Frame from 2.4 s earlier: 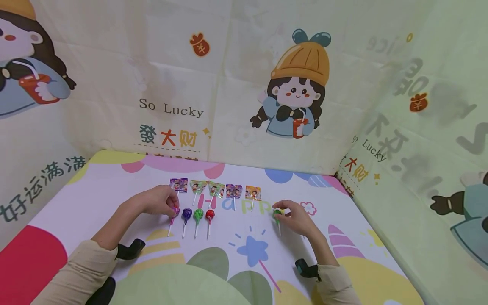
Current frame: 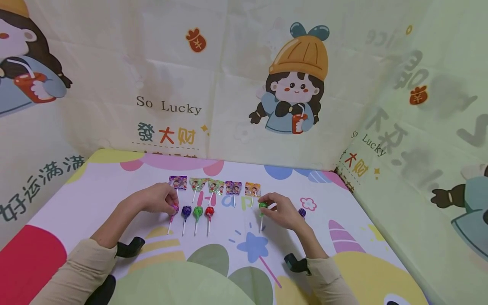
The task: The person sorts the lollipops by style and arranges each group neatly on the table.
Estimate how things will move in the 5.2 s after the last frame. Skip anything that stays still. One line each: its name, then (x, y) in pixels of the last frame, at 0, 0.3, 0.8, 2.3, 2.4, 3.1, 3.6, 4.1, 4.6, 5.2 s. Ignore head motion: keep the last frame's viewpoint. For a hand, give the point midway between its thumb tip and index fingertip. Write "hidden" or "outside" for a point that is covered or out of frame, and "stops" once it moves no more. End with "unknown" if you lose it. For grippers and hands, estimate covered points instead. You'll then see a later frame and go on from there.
green round lollipop: (262, 211) (259, 211) (254, 211) (231, 215) (228, 215) (222, 215) stops
right hand: (260, 208) (257, 208) (252, 208) (227, 211) (225, 212) (218, 213) (217, 214) (224, 213) (238, 213) (250, 211)

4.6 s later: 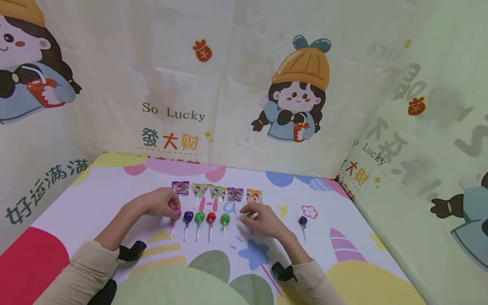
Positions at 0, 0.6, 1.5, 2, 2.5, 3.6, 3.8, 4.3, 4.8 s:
right hand: (240, 218) (252, 217) (269, 212) (279, 208) (285, 206) (292, 203) (295, 202) (297, 203) (302, 207)

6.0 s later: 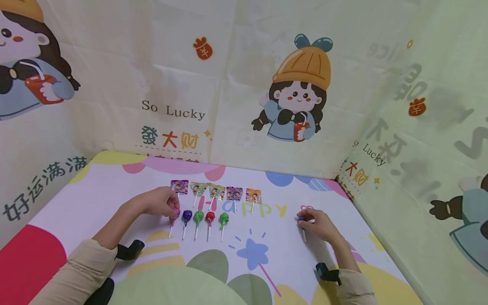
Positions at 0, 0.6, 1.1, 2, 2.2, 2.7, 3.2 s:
purple round lollipop: (302, 224) (296, 220) (287, 218) (265, 218) (261, 218) (248, 218) (239, 220)
right hand: (299, 222) (293, 218) (283, 216) (261, 215) (256, 216) (243, 216) (233, 219)

